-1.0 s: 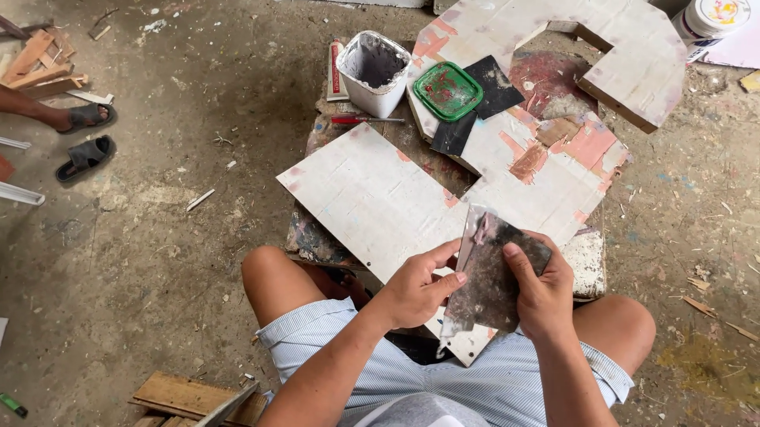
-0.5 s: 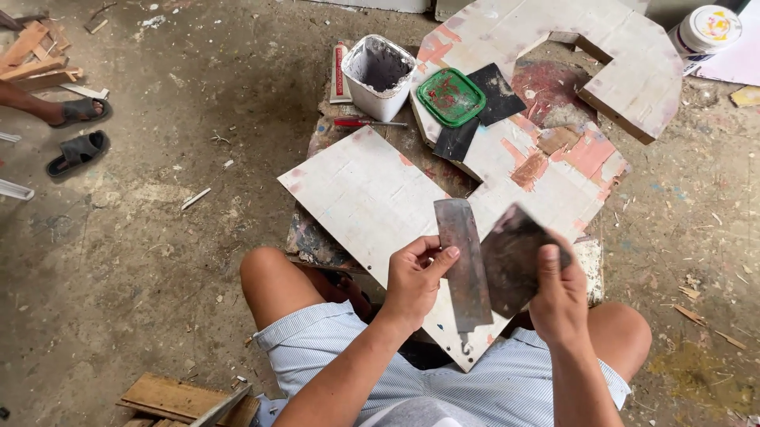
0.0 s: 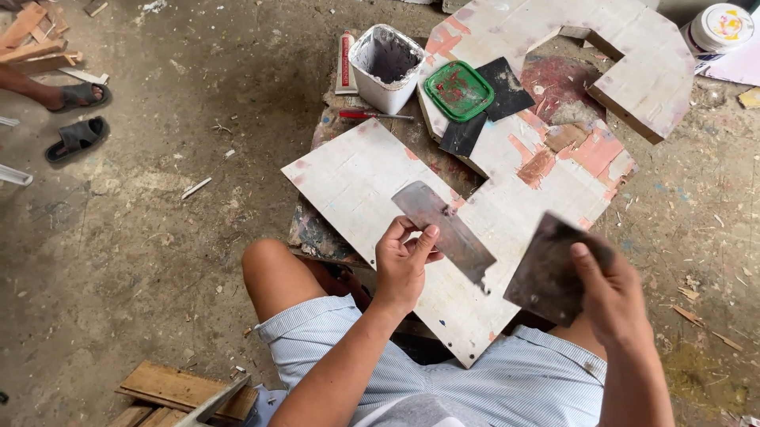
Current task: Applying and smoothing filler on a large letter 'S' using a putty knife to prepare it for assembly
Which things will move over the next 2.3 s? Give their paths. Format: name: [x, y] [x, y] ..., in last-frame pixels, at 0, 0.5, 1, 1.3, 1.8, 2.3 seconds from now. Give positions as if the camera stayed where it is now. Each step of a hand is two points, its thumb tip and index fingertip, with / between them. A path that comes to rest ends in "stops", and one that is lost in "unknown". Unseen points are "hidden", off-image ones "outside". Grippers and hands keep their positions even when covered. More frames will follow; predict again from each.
narrow metal putty blade: [444, 232] [456, 231] [397, 195] [392, 189] [383, 181] [376, 183]
wide dark metal scraper: [556, 269] [493, 284] [491, 274] [413, 277] [404, 260] [412, 263]
left hand: [435, 229]/[430, 230] [454, 238]/[446, 244] [386, 189]/[381, 186] [381, 188]/[377, 182] [372, 185]/[369, 182] [365, 188]/[362, 186]
right hand: [580, 251]/[573, 236] [504, 248]/[500, 250] [494, 268]/[486, 244] [414, 279]/[388, 271] [392, 270]/[375, 265] [390, 285]/[376, 268]

